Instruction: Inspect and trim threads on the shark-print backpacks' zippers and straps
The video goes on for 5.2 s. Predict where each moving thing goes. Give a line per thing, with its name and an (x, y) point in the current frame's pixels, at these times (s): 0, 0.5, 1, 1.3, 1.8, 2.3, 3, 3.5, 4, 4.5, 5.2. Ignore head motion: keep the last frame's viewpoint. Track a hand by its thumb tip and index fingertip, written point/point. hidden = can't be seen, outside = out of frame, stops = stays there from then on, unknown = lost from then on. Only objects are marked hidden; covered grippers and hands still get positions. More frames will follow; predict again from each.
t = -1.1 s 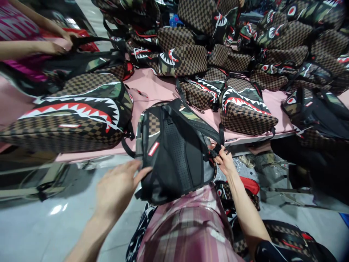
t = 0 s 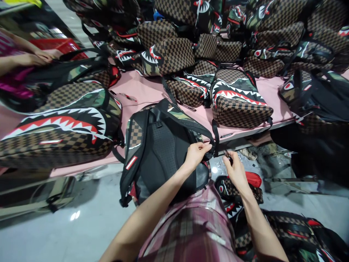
small black thread snips: (228, 156) (225, 166) (224, 166) (227, 168) (228, 166) (220, 154) (219, 152) (221, 153) (219, 159) (220, 158) (224, 150)
left hand: (211, 146)/(208, 152) (210, 148)/(209, 152) (210, 148)/(209, 152) (210, 148)/(209, 152) (211, 149)/(209, 153) (209, 153)/(207, 156) (208, 160)/(208, 160) (210, 153)/(210, 156) (212, 151)/(211, 155) (211, 152)/(211, 155) (206, 157)/(207, 156)
right hand: (223, 158)/(223, 152) (218, 162)/(217, 164) (218, 162)/(215, 165) (221, 163)/(221, 163) (221, 161)/(219, 163) (211, 153)/(211, 156) (213, 149)/(217, 157) (212, 152)/(216, 159) (223, 162)/(223, 157) (222, 161)/(222, 157) (215, 147)/(218, 154)

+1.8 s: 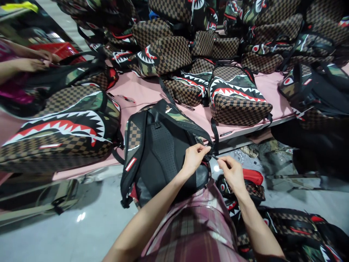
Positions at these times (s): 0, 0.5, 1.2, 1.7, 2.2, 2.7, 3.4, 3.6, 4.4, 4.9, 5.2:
small black thread snips: (227, 164) (219, 152) (218, 151) (220, 152) (219, 158) (219, 156) (223, 148) (224, 146) (222, 159) (222, 159) (226, 158)
left hand: (210, 148)/(208, 152) (208, 152)/(206, 155) (207, 159)/(208, 159) (209, 152)/(210, 155) (211, 150)/(210, 154) (210, 151)/(210, 154) (205, 155)/(206, 155) (212, 156)/(211, 154) stops
right hand: (221, 160)/(219, 161) (210, 152)/(211, 155) (212, 148)/(216, 156) (212, 151)/(215, 158) (222, 160)/(222, 155) (222, 159)/(221, 155) (214, 145)/(218, 153) (215, 145)/(218, 151) (222, 160)/(223, 160) (221, 159)/(222, 160) (225, 158)/(225, 160)

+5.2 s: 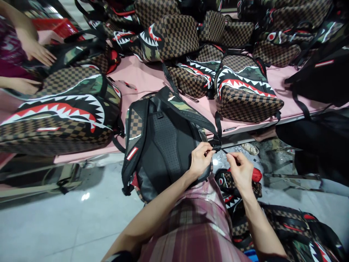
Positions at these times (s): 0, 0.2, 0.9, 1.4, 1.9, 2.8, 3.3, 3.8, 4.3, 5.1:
checkered shark-print backpack with black padded back: (166, 146) (166, 146) (166, 146) (166, 146) (165, 146) (144, 152) (137, 151) (141, 152) (141, 151) (132, 157)
small black thread snips: (229, 155) (225, 156) (220, 151) (219, 156) (218, 161) (156, 174) (108, 184) (125, 173) (124, 170) (118, 181)
left hand: (214, 151)/(214, 153) (214, 151)/(214, 153) (208, 150)/(208, 152) (208, 154)/(210, 149) (152, 178)/(152, 168) (84, 163)/(95, 156) (89, 163)/(101, 161) (100, 163)/(106, 160) (100, 163)/(107, 161) (85, 172)/(98, 165)
right hand: (228, 155)/(227, 156) (225, 155)/(225, 156) (210, 153)/(213, 154) (212, 157)/(218, 159) (208, 163)/(214, 167) unknown

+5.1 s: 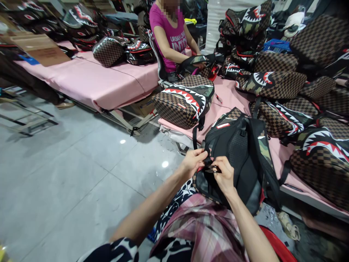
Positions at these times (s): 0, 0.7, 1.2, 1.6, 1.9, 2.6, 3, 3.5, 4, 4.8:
checkered shark-print backpack with black padded back: (236, 162) (236, 160) (234, 162) (236, 164) (235, 163) (234, 162) (234, 162) (234, 162) (236, 163) (227, 162)
small black thread snips: (212, 170) (212, 173) (209, 165) (212, 155) (215, 159) (219, 163) (218, 171) (229, 173) (228, 180) hidden
left hand: (210, 153)/(211, 152) (203, 151)/(207, 151) (207, 153)/(208, 159) (208, 157)/(209, 164) (209, 162)/(209, 162) (208, 172)/(208, 168) (212, 171)/(211, 170) (211, 171)/(210, 169) (211, 174)/(210, 173) unknown
right hand: (216, 166)/(210, 167) (213, 166)/(209, 164) (206, 163)/(207, 167) (204, 164)/(210, 166) (205, 164)/(211, 167) (210, 164)/(213, 169) (214, 168)/(211, 168) (222, 169)/(221, 170) (222, 175)/(219, 173) (277, 180)/(271, 182)

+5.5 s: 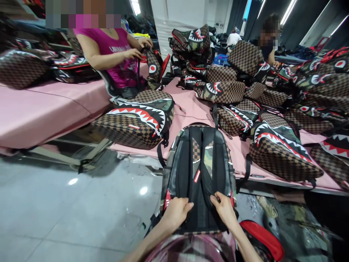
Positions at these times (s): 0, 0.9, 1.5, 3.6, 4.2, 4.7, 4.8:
checkered shark-print backpack with black padded back: (200, 177) (200, 169) (199, 174) (122, 120) stops
checkered shark-print backpack: (281, 149) (281, 149) (281, 149) (273, 149) (274, 188) (286, 149) (279, 147)
small black thread snips: hidden hidden hidden hidden (344, 181) (332, 192) (330, 193)
left hand: (189, 201)/(186, 211) (190, 198)/(188, 204) (169, 162)/(170, 157) unknown
right hand: (210, 195)/(215, 203) (211, 191)/(216, 197) (231, 171)/(232, 172) (278, 156)/(278, 157) (312, 167)/(302, 166) outside outside

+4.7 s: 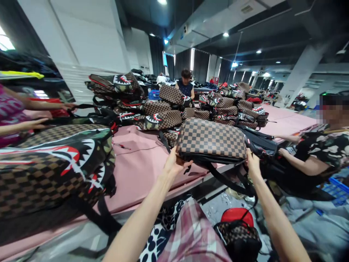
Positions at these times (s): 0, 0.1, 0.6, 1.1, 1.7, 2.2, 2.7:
checkered shark-print backpack: (211, 142) (209, 142) (177, 160) (174, 163) (176, 170) (179, 188) (179, 185)
small black thread snips: (218, 150) (218, 151) (220, 157) (213, 153) (220, 142) (175, 126) (166, 133)
left hand: (178, 146)/(182, 148) (177, 147)/(181, 148) (142, 170)/(146, 170) (139, 174)/(147, 169) (149, 173)/(149, 173) (149, 204)/(143, 200) (147, 186)/(147, 183)
right hand: (248, 147)/(244, 147) (246, 148)/(240, 149) (212, 157)/(216, 146) (206, 152)/(205, 146) (209, 141)/(211, 146) (156, 122)/(164, 130) (146, 133)/(154, 138)

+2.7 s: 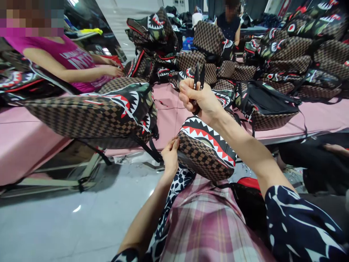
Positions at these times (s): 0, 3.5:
checkered shark-print backpack: (207, 148) (188, 150)
small black thread snips: (198, 84) (199, 146)
right hand: (173, 80)/(183, 89) (205, 145)/(201, 141)

